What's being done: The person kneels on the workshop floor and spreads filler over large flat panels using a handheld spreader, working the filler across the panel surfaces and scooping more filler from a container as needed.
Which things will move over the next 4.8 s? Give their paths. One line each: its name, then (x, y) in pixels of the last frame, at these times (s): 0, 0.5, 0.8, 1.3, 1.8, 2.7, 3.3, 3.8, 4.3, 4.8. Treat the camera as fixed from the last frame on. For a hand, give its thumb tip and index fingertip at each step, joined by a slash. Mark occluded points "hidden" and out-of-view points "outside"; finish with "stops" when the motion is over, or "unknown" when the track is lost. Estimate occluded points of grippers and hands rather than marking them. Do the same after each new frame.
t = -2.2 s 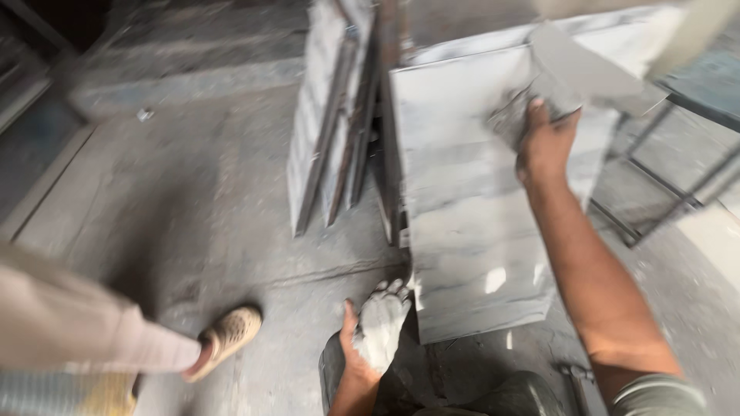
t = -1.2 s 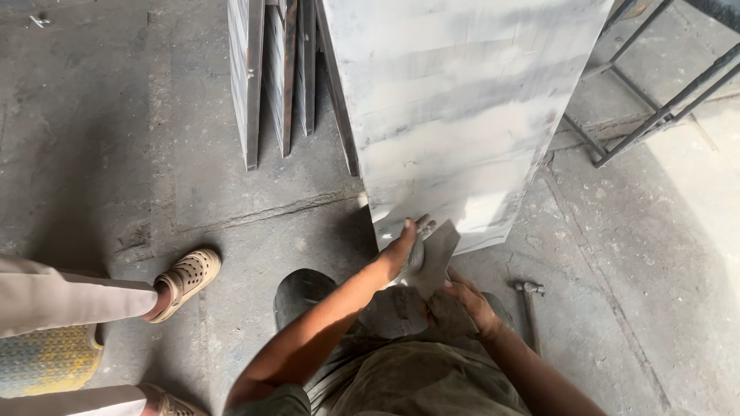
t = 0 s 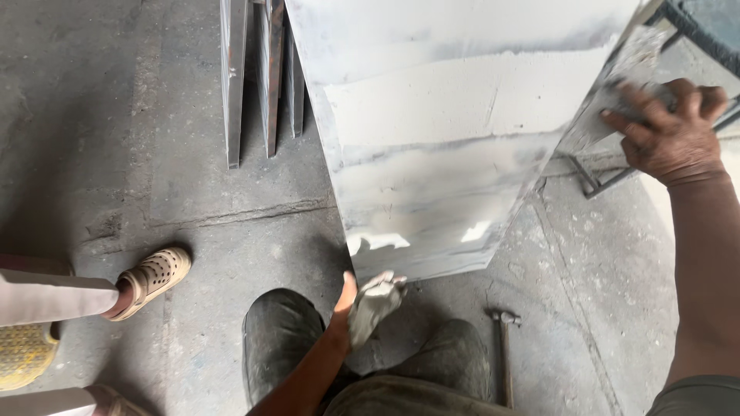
metal filler spreader: (627, 97) (422, 310) (377, 307) (351, 310) (355, 112) (644, 150) (420, 306) (360, 282) (360, 14) outside
left hand: (345, 274)/(393, 273) (390, 262)/(429, 241) (288, 234)/(360, 205) (219, 248)/(284, 216) (274, 270)/(339, 245) (350, 260)/(395, 246) (349, 196)/(411, 187) (272, 240)/(337, 212) (211, 280)/(276, 229) (368, 262)/(414, 255)
right hand: (622, 135)/(602, 122) (434, 333)/(415, 301) (408, 337)/(371, 308) (390, 316)/(354, 301) (387, 149)/(362, 133) (627, 188)/(644, 158) (454, 331)/(416, 291) (398, 308)/(362, 285) (406, 66)/(365, 40) (481, 51)/(444, 9)

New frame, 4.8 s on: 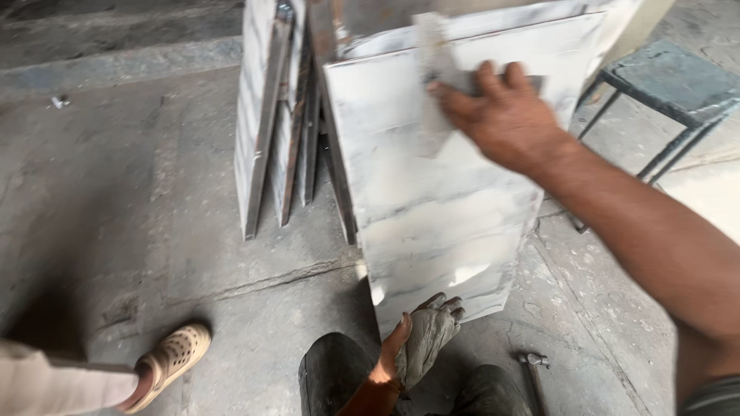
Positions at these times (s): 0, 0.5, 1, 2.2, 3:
metal filler spreader: (443, 84) (627, 153) (406, 384) hidden (430, 384)
left hand: (400, 312)/(440, 301) (392, 309)/(427, 290) (391, 294)/(406, 290) (207, 375)/(269, 311) (412, 323)/(434, 334)
right hand: (476, 122)/(442, 96) (607, 191)/(623, 158) (439, 387)/(408, 361) (403, 236)/(411, 227) (449, 409)/(421, 369)

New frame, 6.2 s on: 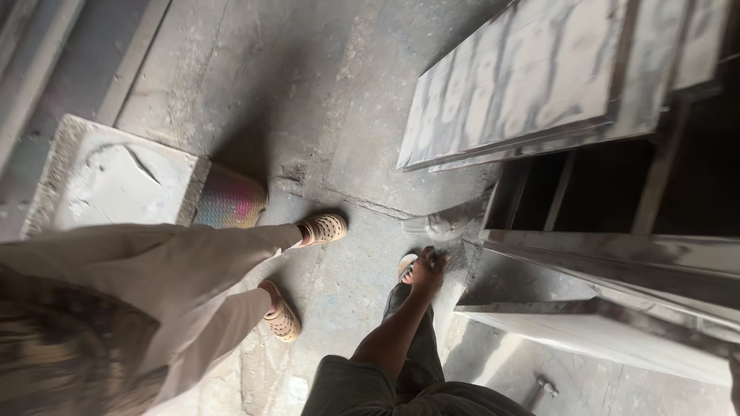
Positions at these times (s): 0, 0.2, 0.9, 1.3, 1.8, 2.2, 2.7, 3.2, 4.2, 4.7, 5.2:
metal filler spreader: (442, 228) (437, 247) (396, 306) (397, 206) (449, 301) outside outside (437, 393) (332, 237) (278, 278) (273, 319)
wide filler-coated metal panel: (601, 335) (612, 382) outside outside outside outside outside outside hidden hidden hidden
striped filler-patched metal panel: (515, 81) (515, 81) (515, 81) (515, 81) (515, 81) (515, 81) (515, 81) (515, 81) (492, 79) (442, 137) (452, 327)
left hand: (451, 250)/(438, 241) (445, 274)/(439, 267) (387, 347)/(385, 339) (382, 235)/(381, 232) (422, 327)/(425, 312) outside outside outside/(394, 406) (341, 274)/(340, 279) (294, 316)/(294, 310) (285, 361)/(284, 348)
right hand: (679, 365)/(707, 379) (685, 384)/(712, 402) outside outside outside outside outside outside (536, 51)/(554, 64) (456, 108)/(474, 108) (497, 353)/(530, 341)

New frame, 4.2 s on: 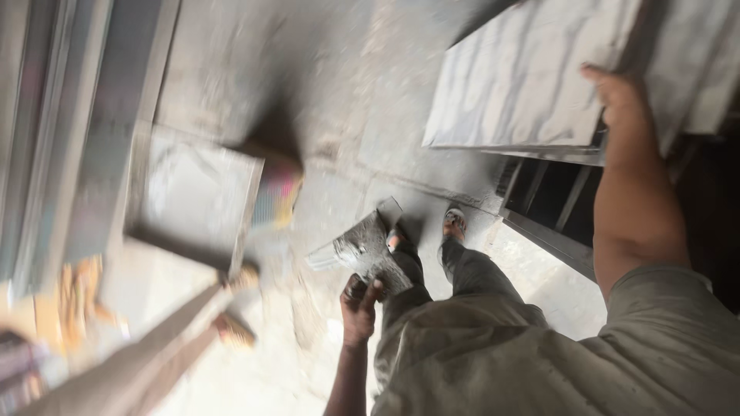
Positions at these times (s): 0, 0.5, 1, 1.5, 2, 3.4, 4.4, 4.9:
metal filler spreader: (368, 248) (324, 288) (321, 317) (409, 373) (459, 370) (471, 372) (507, 383) (490, 392)
striped filler-patched metal panel: (526, 81) (473, 150) (473, 323) (573, 362) (622, 319) stops
left hand: (378, 283)/(376, 285) (340, 320)/(339, 313) (334, 350)/(331, 338) (418, 407)/(415, 396) (458, 411)/(456, 396) (470, 405)/(469, 394) outside/(498, 400) outside/(487, 407)
right hand: (575, 63)/(593, 71) (487, 134)/(505, 127) (509, 352)/(538, 340) (629, 411)/(633, 375) (618, 354)/(646, 334) outside/(527, 402) (544, 397)/(541, 386) outside/(641, 399)

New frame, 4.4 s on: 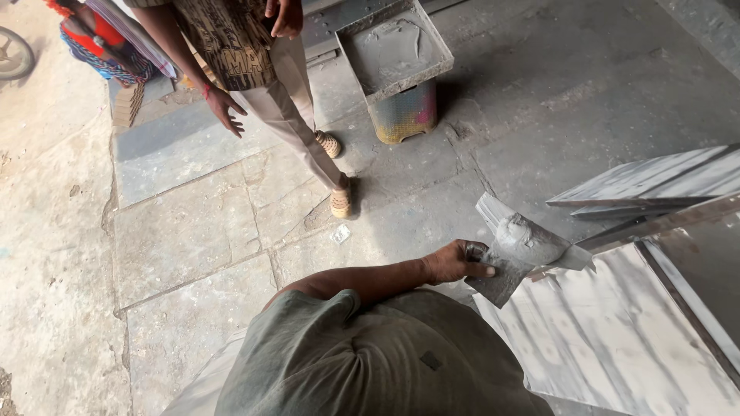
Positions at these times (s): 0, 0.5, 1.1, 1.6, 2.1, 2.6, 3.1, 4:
metal filler spreader: (520, 248) (501, 249) (497, 295) (509, 262) (503, 258) (495, 327) (507, 335) (505, 289)
green banknote: hidden (594, 370) (483, 169) (459, 112) (459, 112) hidden hidden hidden
left hand: (492, 272)/(493, 269) (479, 272)/(479, 269) (492, 304)/(496, 300) (481, 272)/(488, 272) (478, 268)/(479, 266) (470, 321)/(472, 320) (491, 312)/(482, 319) (508, 248)/(535, 272)
right hand: (493, 354)/(492, 354) (590, 378)/(596, 372) (498, 169)/(503, 166) (470, 229)/(474, 223) (383, 307)/(380, 304) (479, 360)/(478, 340) (492, 340)/(510, 336) (505, 308)/(510, 290)

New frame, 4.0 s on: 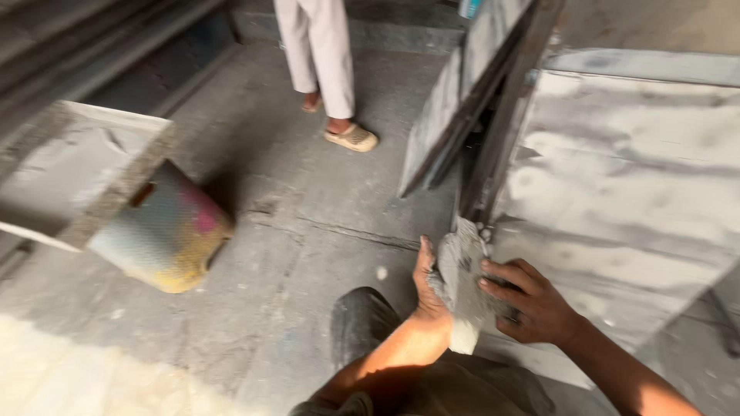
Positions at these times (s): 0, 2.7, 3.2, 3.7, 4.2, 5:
metal filler spreader: (472, 287) hidden (522, 344) (721, 290) (575, 154) (516, 323)
left hand: (420, 240)/(471, 234) (384, 279)/(431, 282) (471, 282)/(522, 296) (447, 292)/(473, 320) (434, 281)/(469, 309) (443, 304)/(486, 290)

